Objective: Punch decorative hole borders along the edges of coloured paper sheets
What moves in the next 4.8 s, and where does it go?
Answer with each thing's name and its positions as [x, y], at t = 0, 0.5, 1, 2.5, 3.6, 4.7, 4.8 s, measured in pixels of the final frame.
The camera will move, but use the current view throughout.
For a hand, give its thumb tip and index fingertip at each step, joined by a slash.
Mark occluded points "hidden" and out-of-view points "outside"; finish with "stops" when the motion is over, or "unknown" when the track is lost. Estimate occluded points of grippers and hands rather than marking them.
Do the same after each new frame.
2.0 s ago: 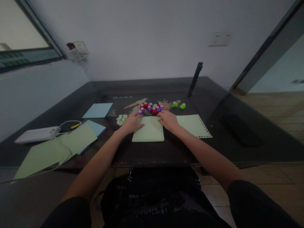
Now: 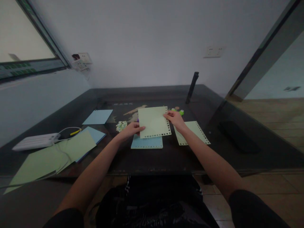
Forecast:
pale green paper sheet: [154, 122] [151, 117] [151, 118] [138, 108] [163, 106] stops
purple craft punch: hidden hidden hidden [159, 116] [174, 124] stops
left hand: [145, 128]/[144, 132] [144, 126]/[143, 130] [146, 129]/[143, 134] [138, 119]/[137, 124] [163, 120]/[162, 123] stops
right hand: [163, 115]/[164, 116] [161, 119]/[159, 119] [161, 118]/[160, 118] [157, 120]/[158, 115] [172, 125]/[171, 123] stops

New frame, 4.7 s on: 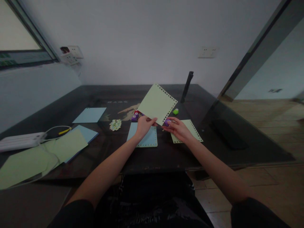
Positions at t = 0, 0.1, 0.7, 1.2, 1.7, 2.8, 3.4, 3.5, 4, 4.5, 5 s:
right hand: [167, 122]/[168, 120] [168, 122]/[167, 120] [167, 123]/[167, 120] [168, 122]/[168, 120] [168, 123]/[168, 120] [165, 126]/[165, 124] stops

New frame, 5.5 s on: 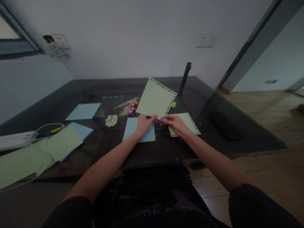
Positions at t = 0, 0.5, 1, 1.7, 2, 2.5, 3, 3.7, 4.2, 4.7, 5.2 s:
pale green paper sheet: [156, 98] [156, 99] [155, 98] [153, 97] [150, 97] [149, 96] [152, 97] [159, 103] [164, 104] [181, 108] [183, 123]
purple craft punch: [164, 118] [163, 118] [162, 119] [166, 115] [171, 110] [171, 107] [170, 107] hidden hidden hidden [171, 106]
left hand: [157, 116]/[156, 117] [157, 116]/[156, 117] [154, 114]/[154, 117] [153, 113]/[152, 118] [151, 112]/[151, 117] [149, 109]/[149, 114] [148, 109]/[148, 114] [152, 112]/[150, 117] [152, 111]/[151, 111] [167, 113]/[163, 110] [170, 126]/[171, 123]
right hand: [162, 120]/[161, 119] [161, 120]/[161, 119] [162, 118]/[161, 118] [166, 115]/[164, 112] [169, 113]/[169, 108] [169, 107]/[170, 107] [168, 107]/[169, 106] [173, 98]/[172, 101] [177, 110]/[178, 109] [193, 112]/[194, 109] [195, 124]/[194, 120]

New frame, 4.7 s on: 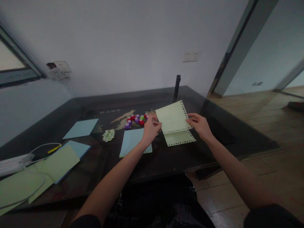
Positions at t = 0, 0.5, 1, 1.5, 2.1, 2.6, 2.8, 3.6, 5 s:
pale green paper sheet: [174, 118] [178, 131] stops
left hand: [161, 124]/[157, 121] [166, 136]/[167, 133] [166, 136]/[167, 133] [166, 137]/[167, 134] [167, 137]/[168, 136] [167, 137]/[168, 135] [168, 137]/[168, 135] [163, 133]/[164, 130] [134, 137]/[135, 129]
right hand: [186, 120]/[186, 117] [190, 131]/[188, 128] [189, 132]/[187, 131] [189, 133]/[187, 133] [189, 133]/[187, 133] [189, 133]/[187, 133] [189, 134]/[187, 133] [187, 132]/[185, 130] [146, 133]/[145, 128]

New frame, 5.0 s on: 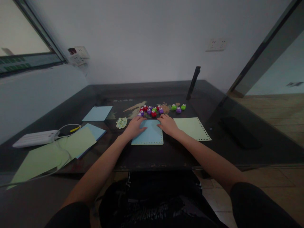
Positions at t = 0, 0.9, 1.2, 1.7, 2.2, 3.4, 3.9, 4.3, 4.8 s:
light blue paper sheet: [149, 132] [149, 132] [149, 130] [153, 123] [166, 112] [176, 105] [179, 100] [186, 95] [184, 97]
red craft punch: [154, 114] [154, 114] [154, 114] hidden hidden [154, 114] [154, 106] [162, 113] [161, 115]
left hand: [146, 127]/[147, 120] [146, 127]/[146, 119] [146, 127]/[146, 119] [141, 117]/[140, 114] [154, 117]/[152, 122] [155, 117]/[153, 111] [158, 109]/[155, 105] [164, 111]/[162, 113] [164, 116]/[161, 114]
right hand: [158, 125]/[157, 120] [158, 121]/[159, 121] [156, 128]/[158, 128] [161, 120]/[162, 121] [173, 119]/[172, 119] [178, 117]/[178, 118] [181, 113]/[180, 115] [183, 110]/[182, 112] [181, 112]/[182, 116]

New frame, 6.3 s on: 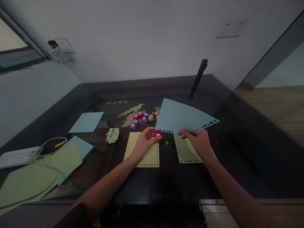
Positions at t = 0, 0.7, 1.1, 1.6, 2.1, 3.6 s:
left hand: [162, 137]/[158, 131] [163, 137]/[163, 134] [167, 138]/[166, 136] [165, 138]/[164, 135] stops

